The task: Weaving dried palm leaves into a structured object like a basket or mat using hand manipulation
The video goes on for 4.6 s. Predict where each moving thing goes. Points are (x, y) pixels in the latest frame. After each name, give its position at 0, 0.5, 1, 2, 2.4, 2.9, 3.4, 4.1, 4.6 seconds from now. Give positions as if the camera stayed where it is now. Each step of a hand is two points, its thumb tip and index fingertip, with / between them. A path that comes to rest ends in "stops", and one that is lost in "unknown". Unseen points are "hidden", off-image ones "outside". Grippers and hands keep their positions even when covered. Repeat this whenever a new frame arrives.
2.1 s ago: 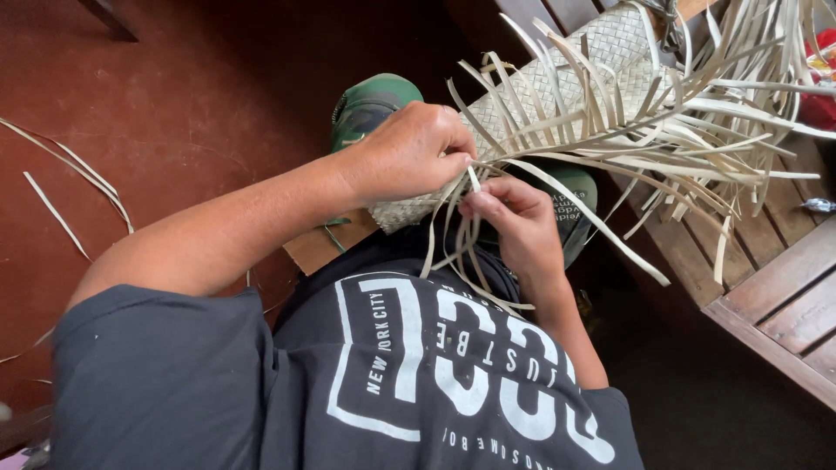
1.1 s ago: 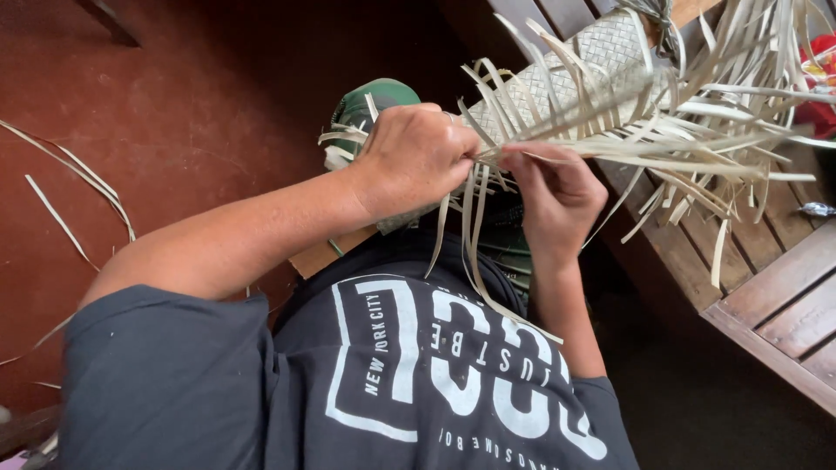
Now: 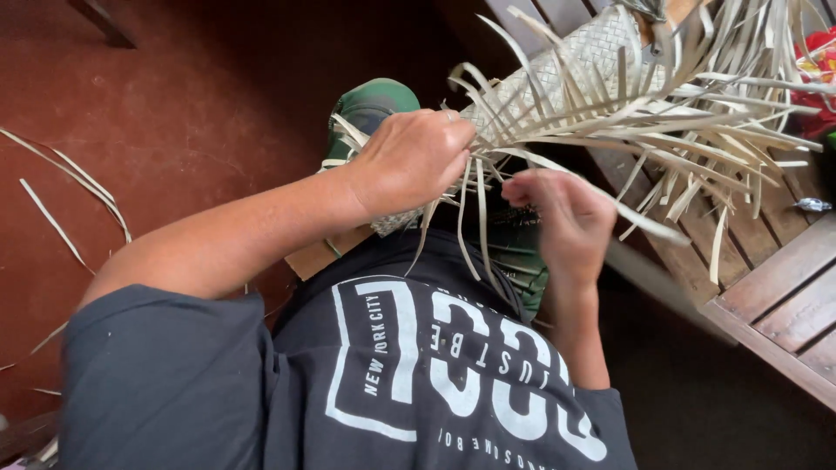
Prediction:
left hand: (460, 149)/(454, 155) (471, 156)/(463, 171) (470, 164)/(466, 167) (470, 165)/(477, 165) (472, 153)/(469, 159) (480, 163)/(467, 168) (469, 151)/(455, 160) (483, 161)/(482, 159) (489, 158)/(482, 154)
right hand: (526, 173)/(513, 182) (488, 166)/(494, 168) (485, 160)/(495, 168) (497, 174)/(495, 179) (489, 167)/(502, 157) (487, 160)/(500, 159) (483, 189)/(485, 177) (507, 170)/(507, 167) (501, 163)/(512, 156)

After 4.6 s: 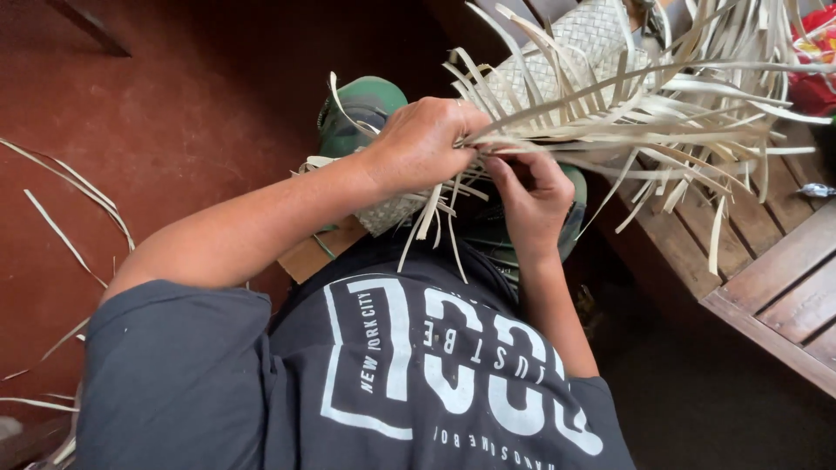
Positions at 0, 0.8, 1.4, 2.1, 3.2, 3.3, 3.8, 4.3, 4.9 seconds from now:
left hand: (479, 154)/(471, 150) (478, 155)/(468, 155) (469, 144)/(482, 102) (496, 146)/(448, 156) (458, 165)/(448, 164) (460, 158)/(460, 165) (442, 153)/(443, 172) (451, 159)/(450, 177) (444, 161)/(436, 178)
right hand: (492, 159)/(502, 152) (487, 182)/(484, 174) (483, 150)/(485, 155) (362, 246)/(362, 242) (445, 180)/(443, 195) (465, 172)/(464, 183) (480, 165)/(475, 177) (471, 138)/(477, 143) (479, 166)/(476, 176)

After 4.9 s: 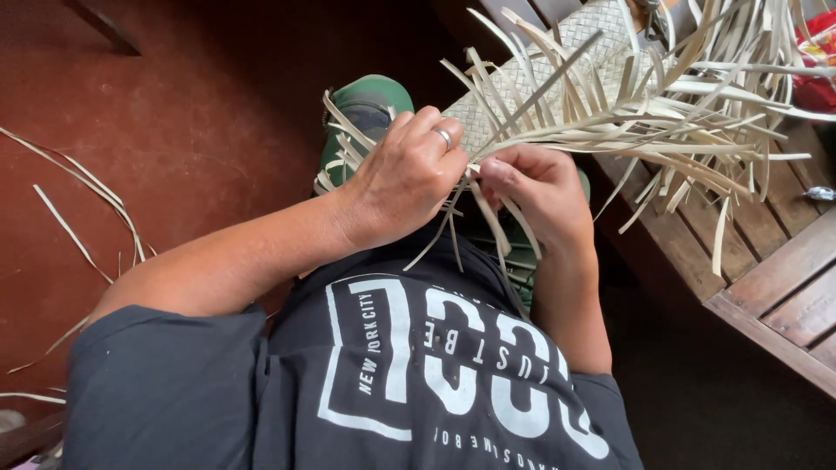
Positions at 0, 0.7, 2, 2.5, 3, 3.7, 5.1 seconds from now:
left hand: (448, 158)/(440, 175) (451, 166)/(441, 183) (460, 157)/(442, 166) (461, 157)/(443, 170) (460, 153)/(446, 157) (468, 146)/(462, 153) (471, 155)/(460, 157)
right hand: (483, 163)/(480, 173) (482, 171)/(482, 181) (485, 158)/(489, 151) (495, 168)/(508, 156) (467, 190)/(471, 179) (567, 176)/(533, 169) (494, 188)/(500, 180)

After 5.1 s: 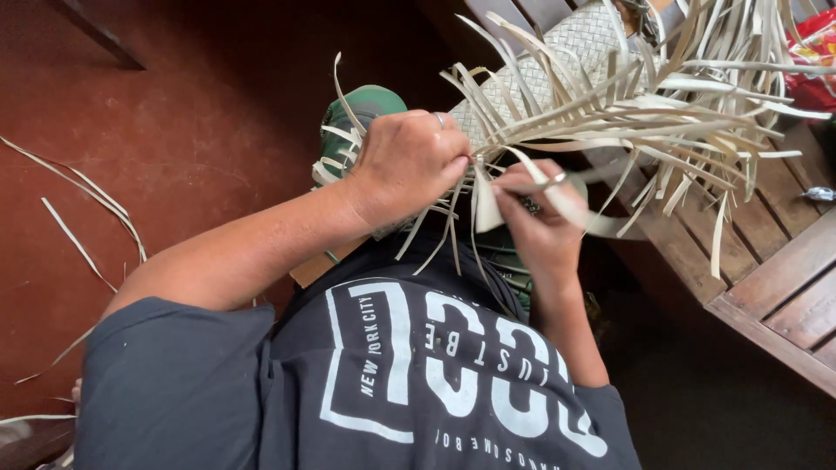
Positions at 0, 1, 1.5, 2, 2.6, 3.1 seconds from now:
left hand: (465, 159)/(453, 161) (467, 153)/(456, 155) (456, 144)/(462, 154) (463, 155)/(458, 157) (473, 153)/(462, 161) (471, 152)/(465, 157)
right hand: (488, 191)/(494, 183) (476, 178)/(471, 173) (564, 165)/(539, 159) (490, 139)/(492, 147) (473, 178)/(468, 183) (485, 169)/(496, 171)

